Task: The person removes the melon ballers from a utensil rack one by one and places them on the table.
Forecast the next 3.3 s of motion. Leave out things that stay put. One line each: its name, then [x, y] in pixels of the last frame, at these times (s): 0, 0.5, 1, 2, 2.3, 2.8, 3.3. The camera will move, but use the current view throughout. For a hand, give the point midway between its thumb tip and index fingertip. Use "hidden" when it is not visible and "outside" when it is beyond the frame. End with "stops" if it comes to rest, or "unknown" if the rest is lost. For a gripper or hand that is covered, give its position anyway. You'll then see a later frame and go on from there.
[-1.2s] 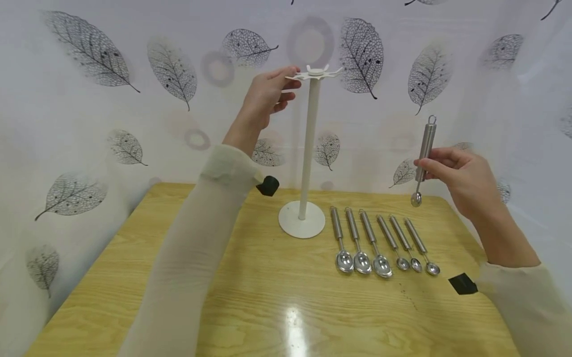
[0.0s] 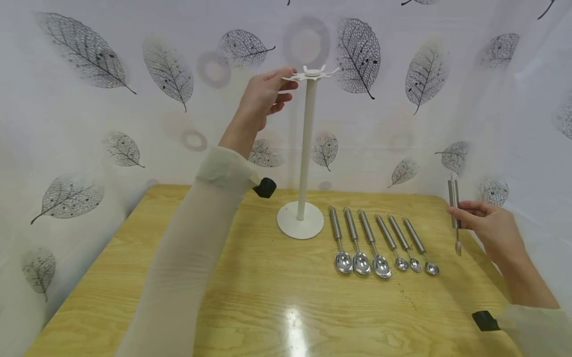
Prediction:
small steel melon baller: [455, 213] [448, 227] [441, 239] [435, 244] [434, 245] [433, 245] hidden
right hand: [451, 210] [441, 221] [435, 233] [429, 238] stops

